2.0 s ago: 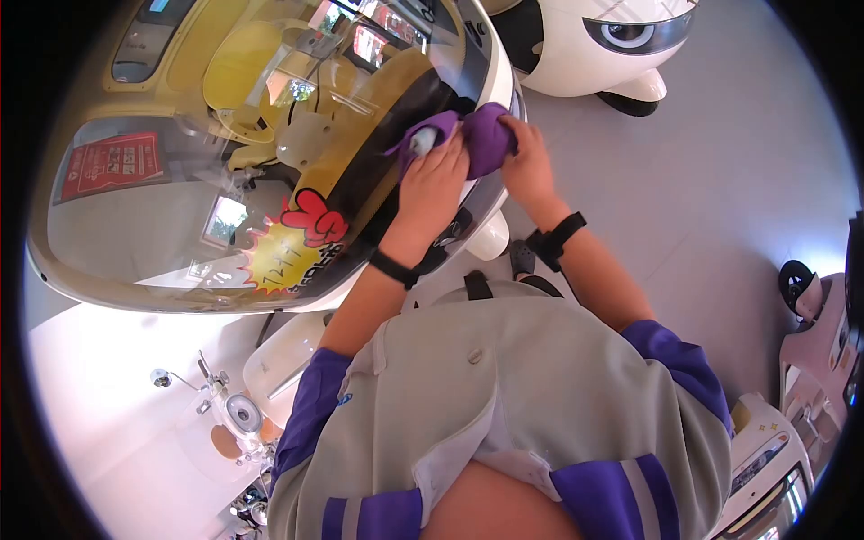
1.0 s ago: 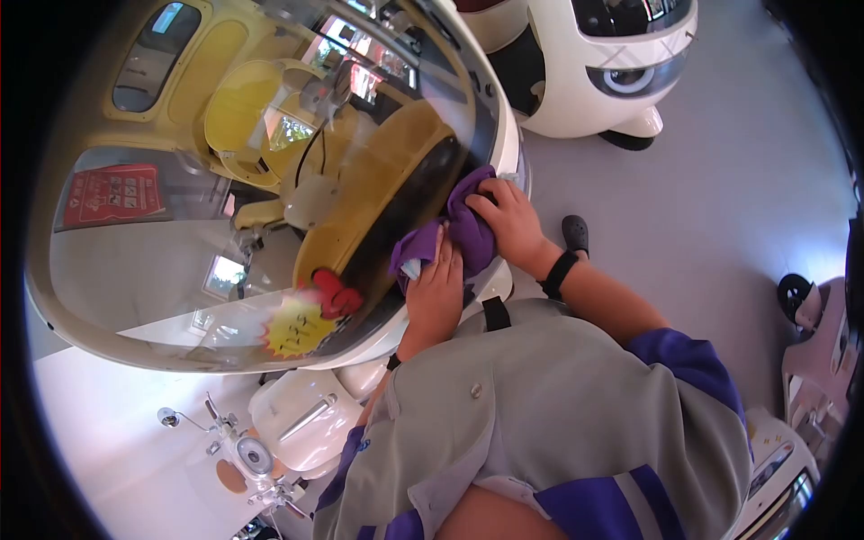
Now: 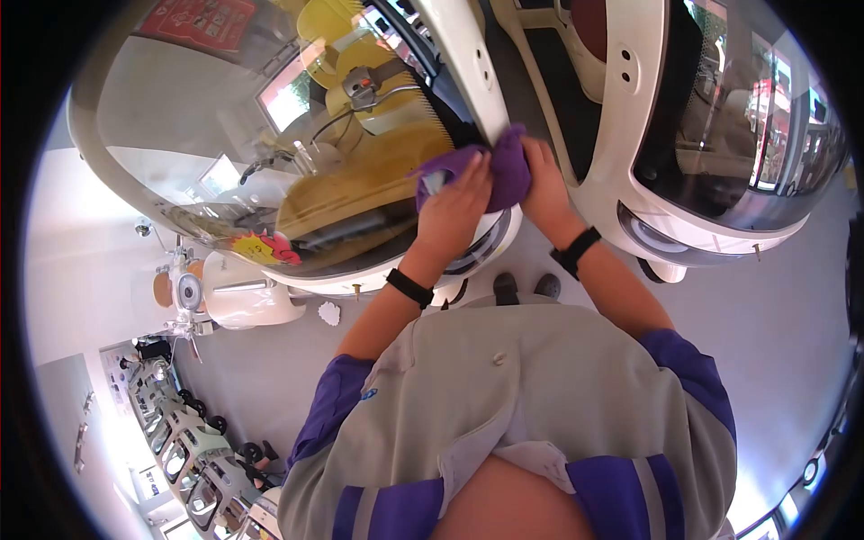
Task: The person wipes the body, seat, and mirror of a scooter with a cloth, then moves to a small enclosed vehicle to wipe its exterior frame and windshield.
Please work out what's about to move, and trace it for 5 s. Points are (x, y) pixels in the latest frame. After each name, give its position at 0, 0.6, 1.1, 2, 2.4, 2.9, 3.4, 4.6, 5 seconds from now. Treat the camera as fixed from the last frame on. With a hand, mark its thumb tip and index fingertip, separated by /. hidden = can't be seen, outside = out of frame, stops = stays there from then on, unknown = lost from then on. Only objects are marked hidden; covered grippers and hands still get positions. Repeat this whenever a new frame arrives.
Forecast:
purple cleaning cloth: (489, 170) (432, 93) outside hidden hidden hidden outside hidden (413, 44)
left hand: (475, 202)/(485, 175) (421, 137)/(427, 85) (385, 30)/outside unknown
right hand: (516, 172)/(517, 141) (493, 106)/(486, 54) (493, 32)/outside unknown

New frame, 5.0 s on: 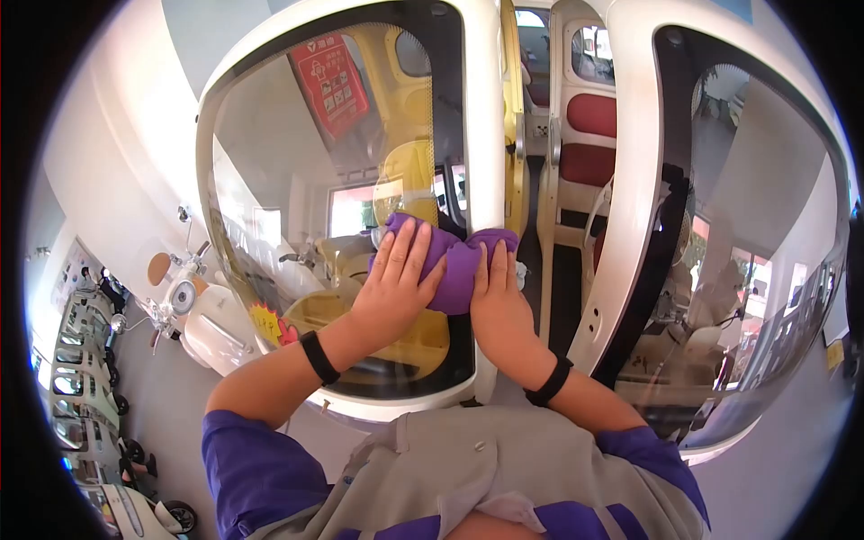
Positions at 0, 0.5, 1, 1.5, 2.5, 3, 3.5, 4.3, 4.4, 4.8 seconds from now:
purple cleaning cloth: (452, 266) (469, 150) (472, 287) (471, 339) (647, 258) (626, 265) (626, 287) (649, 133) (639, 178) (649, 106)
left hand: (421, 281)/(445, 253) (439, 165)/(466, 123) (444, 300)/(459, 276) (451, 349)/(464, 329) (629, 279)/(623, 229) (619, 280)/(613, 232) (616, 306)/(616, 259) (640, 166)/(633, 117) (636, 214)/(632, 164) (641, 144)/(623, 89)
right hand: (488, 282)/(488, 241) (512, 196)/(510, 143) (506, 308)/(492, 271) (492, 354)/(492, 324) (670, 301)/(667, 261) (656, 299)/(649, 262) (664, 318)/(651, 278) (688, 153)/(676, 126) (673, 191)/(663, 162) (685, 109)/(675, 94)

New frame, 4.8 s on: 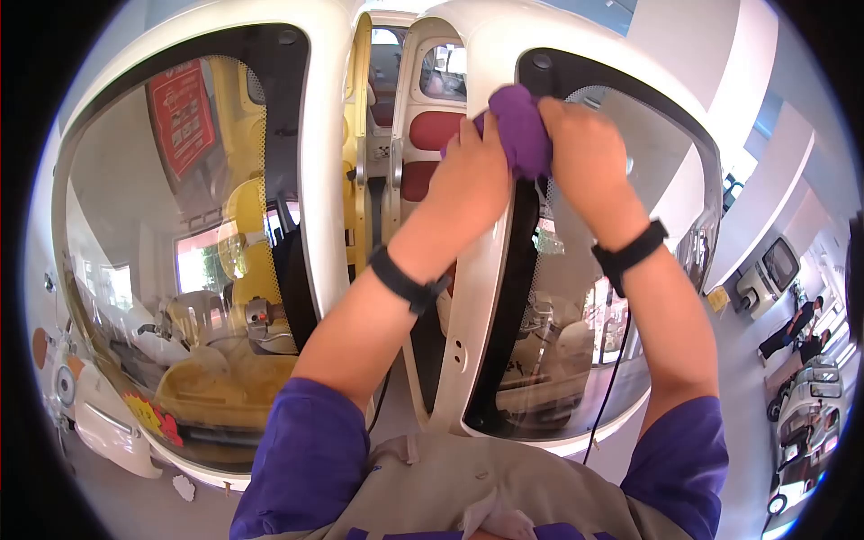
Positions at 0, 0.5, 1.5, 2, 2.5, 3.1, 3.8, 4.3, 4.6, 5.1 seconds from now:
purple cleaning cloth: (516, 130) (506, 140) (478, 337) (488, 324) (461, 407) (463, 353) (493, 235) (505, 207) (499, 193) (499, 168)
left hand: (502, 169)/(487, 113) (495, 179)/(479, 136) (472, 360)/(463, 321) (486, 349)/(476, 314) (471, 415)/(469, 395) (477, 363)/(479, 339) (498, 272)/(461, 221) (502, 239)/(470, 187) (499, 228)/(468, 178) (504, 207)/(468, 157)
right hand: (556, 131)/(547, 117) (544, 142)/(535, 113) (508, 345)/(494, 320) (527, 332)/(513, 308) (494, 418)/(476, 402) (496, 359)/(475, 341) (537, 254)/(504, 215) (541, 233)/(523, 190) (531, 227)/(517, 181) (536, 202)/(516, 151)

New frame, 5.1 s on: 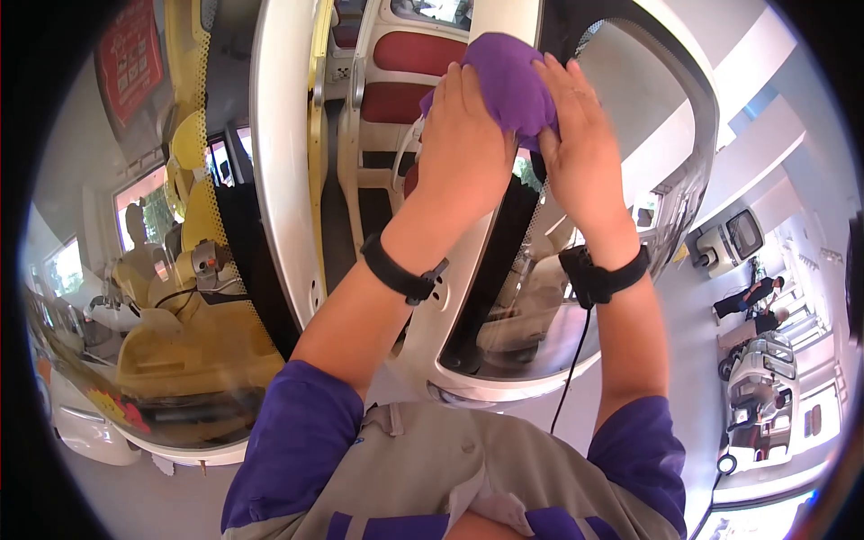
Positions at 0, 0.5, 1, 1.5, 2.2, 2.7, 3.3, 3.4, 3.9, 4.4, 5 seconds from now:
purple cleaning cloth: (508, 84) (518, 104) (497, 166) (447, 303) (433, 332) (418, 349) (414, 334) (412, 339) (430, 325) (475, 402) (494, 399)
left hand: (504, 130)/(469, 66) (497, 143)/(474, 75) (485, 207)/(467, 146) (453, 323)/(444, 284) (446, 350)/(445, 323) (443, 361)/(436, 343) (439, 351)/(433, 332) (435, 355)/(431, 340) (441, 348)/(439, 330) (490, 406)/(480, 391) (497, 410)/(489, 391)
right hand: (549, 129)/(537, 66) (550, 154)/(555, 99) (540, 193)/(532, 148) (488, 307)/(464, 289) (466, 348)/(451, 333) (445, 362)/(438, 351) (441, 344)/(424, 331) (437, 349)/(422, 339) (461, 335)/(443, 324) (499, 400)/(490, 398) (526, 397)/(516, 395)

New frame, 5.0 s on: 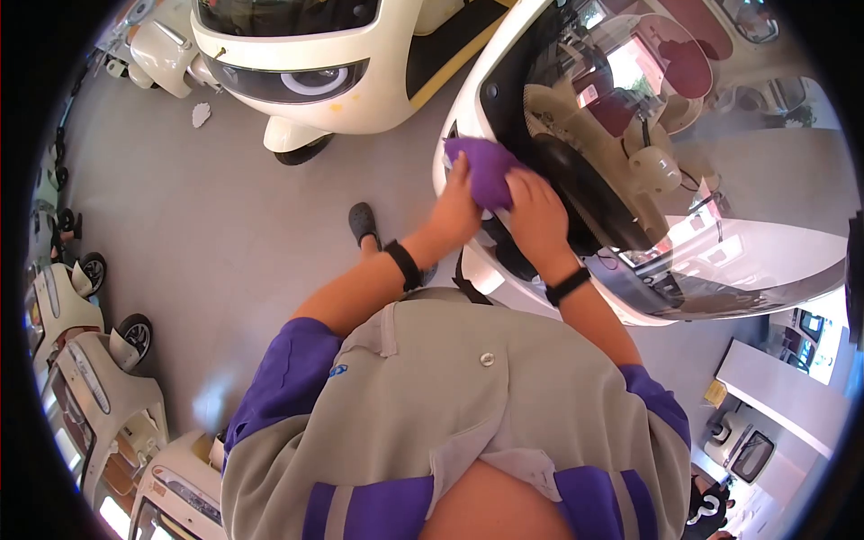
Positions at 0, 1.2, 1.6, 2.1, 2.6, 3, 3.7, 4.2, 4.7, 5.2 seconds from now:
purple cleaning cloth: (486, 170) (506, 195) (536, 239) (515, 203) (542, 240) (609, 308) (635, 335) (582, 335) (615, 316) (650, 335)
left hand: (478, 201)/(490, 170) (482, 193)/(504, 179) (511, 240)/(537, 223) (492, 204)/(518, 186) (526, 242)/(546, 226) (587, 311)/(608, 293) (641, 361)/(666, 340) (558, 360)/(589, 336) (594, 323)/(619, 309) (639, 343)/(659, 329)
right hand: (515, 199)/(509, 178) (528, 236)/(527, 213) (550, 268)/(556, 253) (530, 236)/(537, 220) (557, 268)/(563, 250) (616, 327)/(623, 317) (609, 333)/(621, 319) (583, 337)/(593, 317) (621, 333)/(627, 323) (654, 340)/(655, 334)

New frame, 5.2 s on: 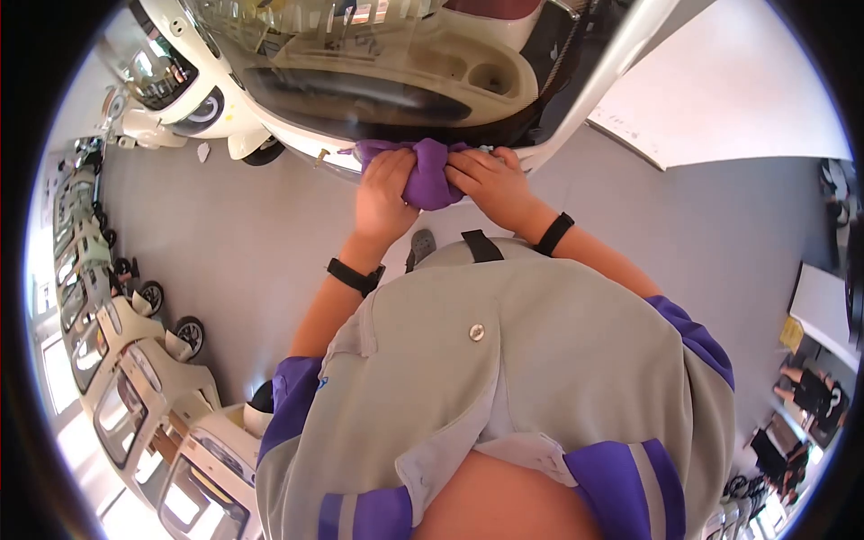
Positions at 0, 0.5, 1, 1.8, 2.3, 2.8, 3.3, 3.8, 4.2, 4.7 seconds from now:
purple cleaning cloth: (428, 171) (540, 163) (586, 119) (610, 67) (646, 23) outside hidden hidden hidden hidden
left hand: (412, 187)/(417, 154) (509, 176)/(516, 151) (551, 127)/(560, 107) (574, 76)/(609, 49) (614, 31)/outside (663, 7)/outside unknown
right hand: (469, 184)/(449, 170) (577, 162)/(566, 150) (611, 117)/(612, 92) (617, 73)/(632, 39) (658, 58)/(684, 13) (677, 15)/outside unknown

